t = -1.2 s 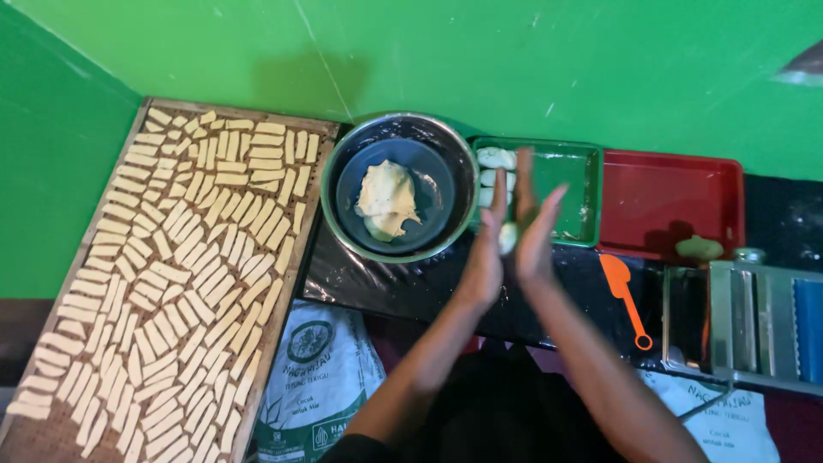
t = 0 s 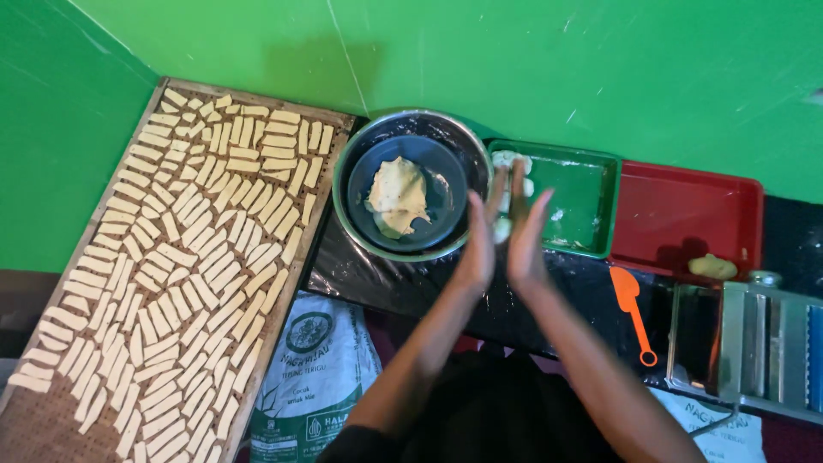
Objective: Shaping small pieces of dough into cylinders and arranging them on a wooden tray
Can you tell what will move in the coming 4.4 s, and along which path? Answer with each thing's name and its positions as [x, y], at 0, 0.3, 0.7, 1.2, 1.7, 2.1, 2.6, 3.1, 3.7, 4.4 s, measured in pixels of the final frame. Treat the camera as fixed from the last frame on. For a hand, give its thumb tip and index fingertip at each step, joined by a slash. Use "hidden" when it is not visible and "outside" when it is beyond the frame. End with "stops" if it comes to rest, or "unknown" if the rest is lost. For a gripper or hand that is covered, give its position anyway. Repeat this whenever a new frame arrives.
small dough cylinder: [502, 230] [490, 228] [493, 214] [455, 211] [384, 207] [401, 211] [403, 227] [408, 236] hidden hidden
ragged scrap of dough: hidden hidden hidden hidden hidden hidden hidden [434, 223] [445, 193] hidden
left hand: [470, 186]/[493, 160] [458, 179]/[484, 159] [448, 187]/[485, 164] [415, 193]/[450, 182] [379, 180]/[391, 180] [406, 216]/[407, 184] [408, 210]/[418, 180] [424, 226]/[421, 188] [413, 215]/[408, 179] [418, 217]/[424, 190]
right hand: [547, 190]/[512, 161] [528, 196]/[510, 165] [523, 167]/[516, 136] [534, 171]/[525, 155] [430, 219]/[436, 197] [405, 188]/[412, 185] [422, 216]/[424, 209] [435, 222]/[437, 219] [442, 202]/[444, 188] [434, 215]/[439, 220]

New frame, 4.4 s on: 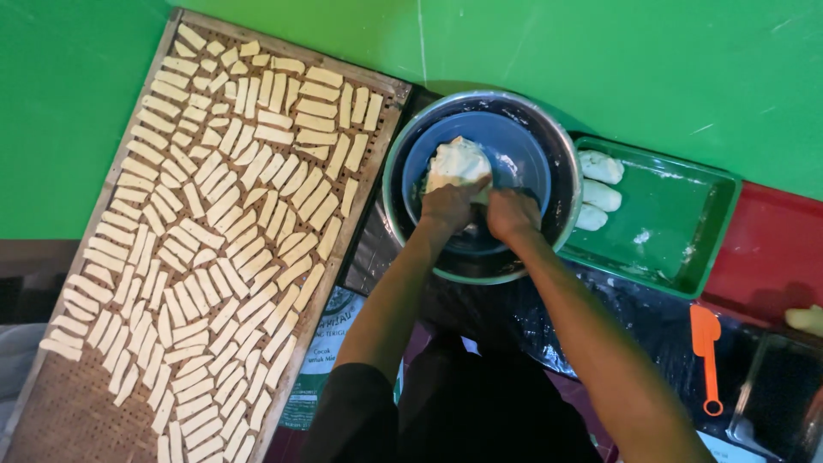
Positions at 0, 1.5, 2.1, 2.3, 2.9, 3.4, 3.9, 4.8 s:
small dough cylinder: hidden [507, 236] [559, 280] [583, 301] [607, 327] [590, 347] [560, 335] [594, 359]
left hand: [476, 207]/[486, 174] [502, 201]/[516, 175] [562, 264]/[578, 253] [572, 287]/[570, 239] [600, 315]/[588, 251] [569, 279]/[593, 246] [534, 266]/[563, 228] [556, 275]/[589, 229]
right hand: [495, 206]/[497, 210] [547, 238]/[524, 213] [584, 320]/[578, 226] [602, 260]/[604, 203] [685, 287]/[646, 190] [710, 342]/[652, 214] [608, 406]/[573, 267] [685, 445]/[619, 276]

